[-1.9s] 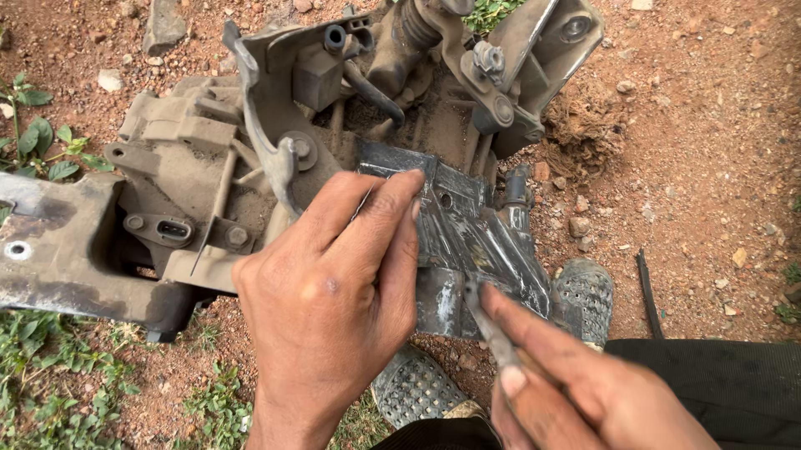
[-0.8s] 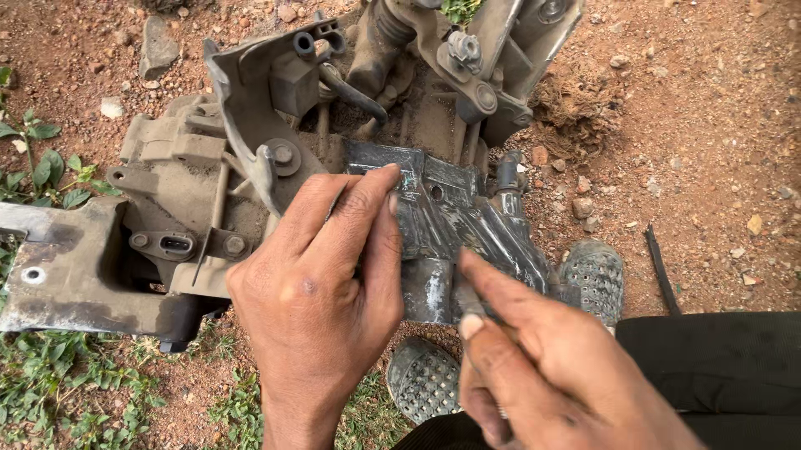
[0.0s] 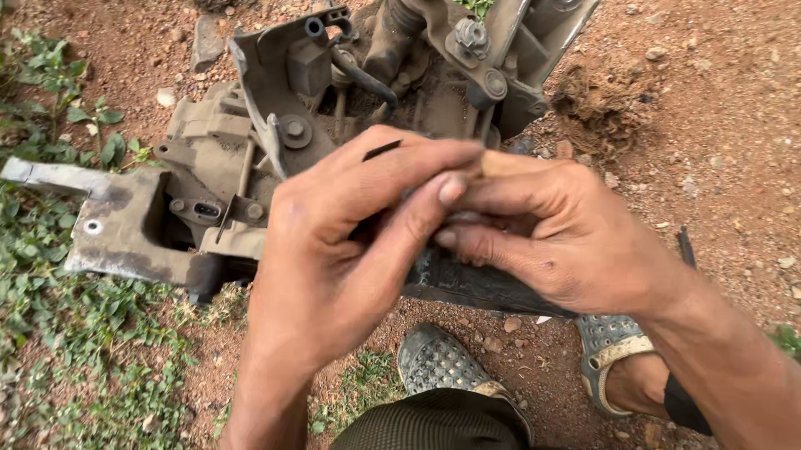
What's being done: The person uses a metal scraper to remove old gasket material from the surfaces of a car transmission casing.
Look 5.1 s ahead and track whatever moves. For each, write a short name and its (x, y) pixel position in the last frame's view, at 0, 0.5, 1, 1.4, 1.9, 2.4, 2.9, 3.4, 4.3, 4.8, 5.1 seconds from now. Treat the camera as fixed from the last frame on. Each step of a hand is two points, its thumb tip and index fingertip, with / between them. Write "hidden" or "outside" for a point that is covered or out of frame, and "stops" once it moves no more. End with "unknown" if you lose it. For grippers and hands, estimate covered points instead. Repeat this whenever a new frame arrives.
wide metal scraper blade: (509, 135) (443, 174) (414, 195) (399, 229) (406, 224) (446, 208) (400, 269) (331, 291) (252, 302) (480, 133) (465, 151)
narrow hacksaw blade piece: (382, 150) hidden hidden hidden hidden hidden (336, 289) (390, 260) (562, 151) hidden hidden
left hand: (458, 180)/(468, 136) (442, 204)/(426, 193) (405, 213)/(393, 199) (413, 212)/(401, 197) (391, 256)/(377, 242) (468, 216)/(458, 189) (427, 235)/(424, 211) (354, 294)/(338, 277) (285, 303)/(251, 216) (461, 169)/(484, 120) (467, 189)/(430, 169)
right hand: (461, 243)/(435, 218) (461, 240)/(452, 218) (450, 239)/(438, 222) (442, 251)/(430, 236) (457, 259)/(445, 238) (453, 240)/(436, 218) (445, 251)/(426, 232) (436, 262)/(418, 246) (611, 155)/(602, 143) (464, 224)/(450, 206) (438, 233)/(430, 212)

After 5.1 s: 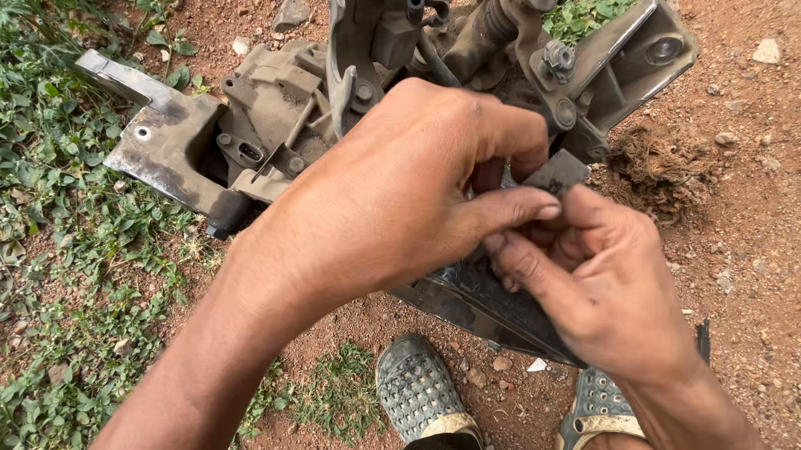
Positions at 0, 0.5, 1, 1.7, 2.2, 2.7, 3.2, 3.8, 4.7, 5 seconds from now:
wide metal scraper blade: (553, 177) (553, 202) (559, 233) (520, 188) (463, 162) (476, 175) (571, 244) (559, 229) (564, 176) (739, 146)
left hand: (550, 216)/(515, 184) (546, 241)/(490, 207) (505, 265)/(465, 235) (540, 224)/(507, 200) (436, 211)/(424, 203) (430, 222)/(406, 210) (542, 248)/(555, 230) (499, 242)/(504, 222) (483, 193)/(478, 166) (324, 152)/(310, 131)
right hand: (492, 252)/(489, 229) (492, 261)/(492, 242) (495, 270)/(500, 255) (476, 245)/(478, 230) (465, 232)/(463, 212) (470, 229)/(454, 212) (513, 267)/(503, 246) (492, 252)/(495, 245) (542, 202)/(538, 194) (700, 146)/(674, 149)

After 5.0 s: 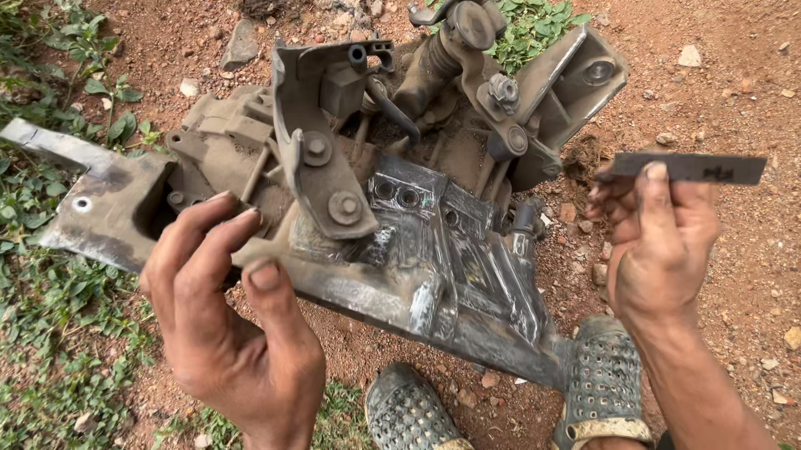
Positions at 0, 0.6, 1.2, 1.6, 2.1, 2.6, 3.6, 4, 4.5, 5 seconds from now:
car transmission casing: (382, 194) (395, 157) (364, 142) (384, 139) (392, 158) (390, 132) (420, 106) (427, 83) (431, 86) (433, 89)
wide metal scraper blade: (682, 167) (644, 215) (731, 72) (643, 171) (646, 197) (591, 155) (496, 145) (480, 106) (484, 131) (473, 64)
left hand: (267, 246)/(251, 217) (375, 198)/(357, 201) outside outside outside/(372, 15) outside outside outside outside outside
right hand: (647, 168)/(623, 172) (620, 225)/(593, 220) (672, 86)/(679, 61) (618, 184)/(625, 160) (618, 204)/(656, 162) (632, 188)/(605, 156) (504, 183)/(498, 131) (495, 177)/(486, 124) (497, 176)/(478, 126) (494, 135)/(486, 93)

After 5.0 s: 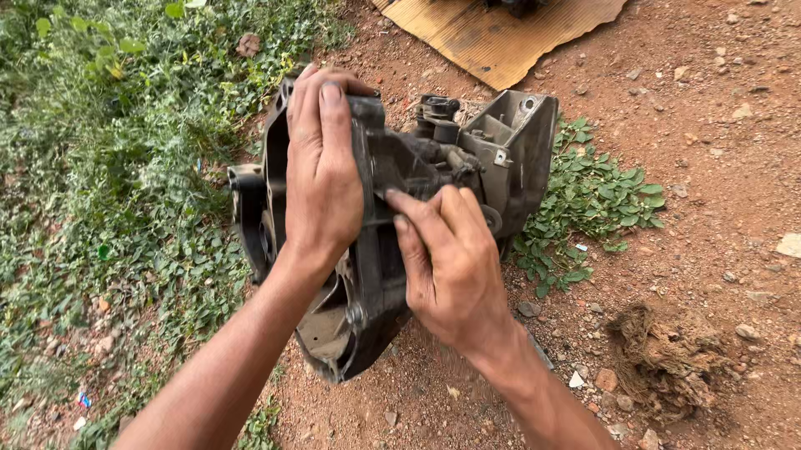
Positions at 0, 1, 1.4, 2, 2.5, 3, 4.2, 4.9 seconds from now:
car transmission casing: (388, 212) (376, 225) stops
wide metal scraper blade: (386, 196) (388, 225) (381, 182) (433, 188) (419, 190) (425, 188) (428, 176) (423, 179)
left hand: (327, 96)/(358, 109) (330, 106)/(361, 115) (315, 111)/(360, 116) (325, 111)/(361, 117) stops
right hand: (399, 245)/(397, 216) (393, 234)/(387, 198) (390, 230)/(386, 193) (434, 201)/(432, 191) (418, 183)/(423, 197) (405, 181)/(415, 190) (400, 163)/(420, 174) (391, 162)/(414, 171)

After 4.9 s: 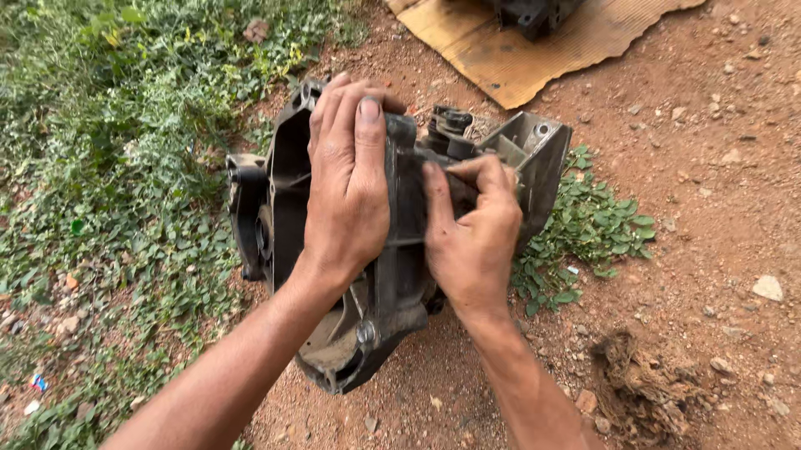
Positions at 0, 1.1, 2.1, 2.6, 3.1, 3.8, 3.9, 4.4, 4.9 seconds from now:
wide metal scraper blade: (456, 183) (390, 126) (480, 184) (460, 204) (465, 206) (454, 190) (463, 220) (454, 209) (427, 228)
left hand: (368, 106)/(393, 108) (333, 108)/(395, 102) (345, 101)/(392, 105) (346, 106)/(391, 111) (348, 105)/(391, 109) (352, 101)/(390, 108) stops
right hand: (425, 161)/(446, 173) (396, 181)/(390, 129) (472, 186)/(471, 183) (442, 194)/(451, 205) (441, 178)/(449, 190) (435, 181)/(443, 194) (439, 175)/(441, 188) (438, 198)/(446, 201) (438, 231)/(436, 212)

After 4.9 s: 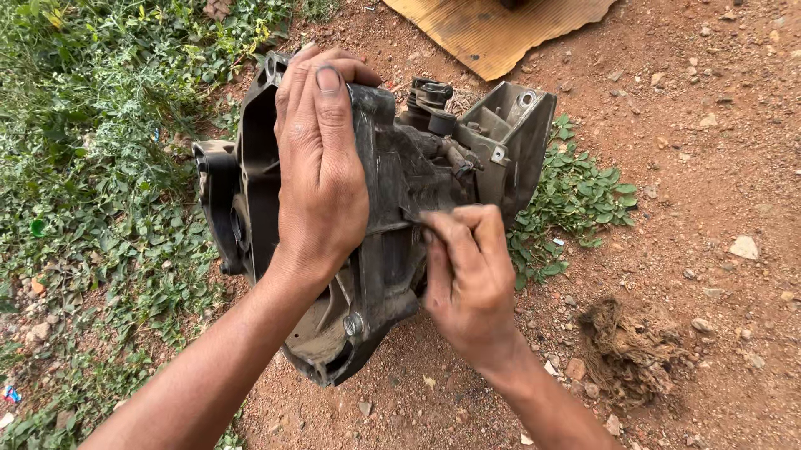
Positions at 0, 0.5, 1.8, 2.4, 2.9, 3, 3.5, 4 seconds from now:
car transmission casing: (376, 212) (373, 215) (377, 199) (378, 198) (389, 190) stops
wide metal scraper blade: (416, 217) (400, 217) (413, 131) (419, 157) (423, 167) (438, 205) (427, 180) (427, 164)
right hand: (428, 221)/(425, 201) (419, 228)/(410, 191) (414, 167)/(411, 110) (424, 175)/(443, 135) (444, 198)/(454, 187) (437, 204)/(445, 193) (435, 206)/(434, 196) (427, 194)/(435, 186)

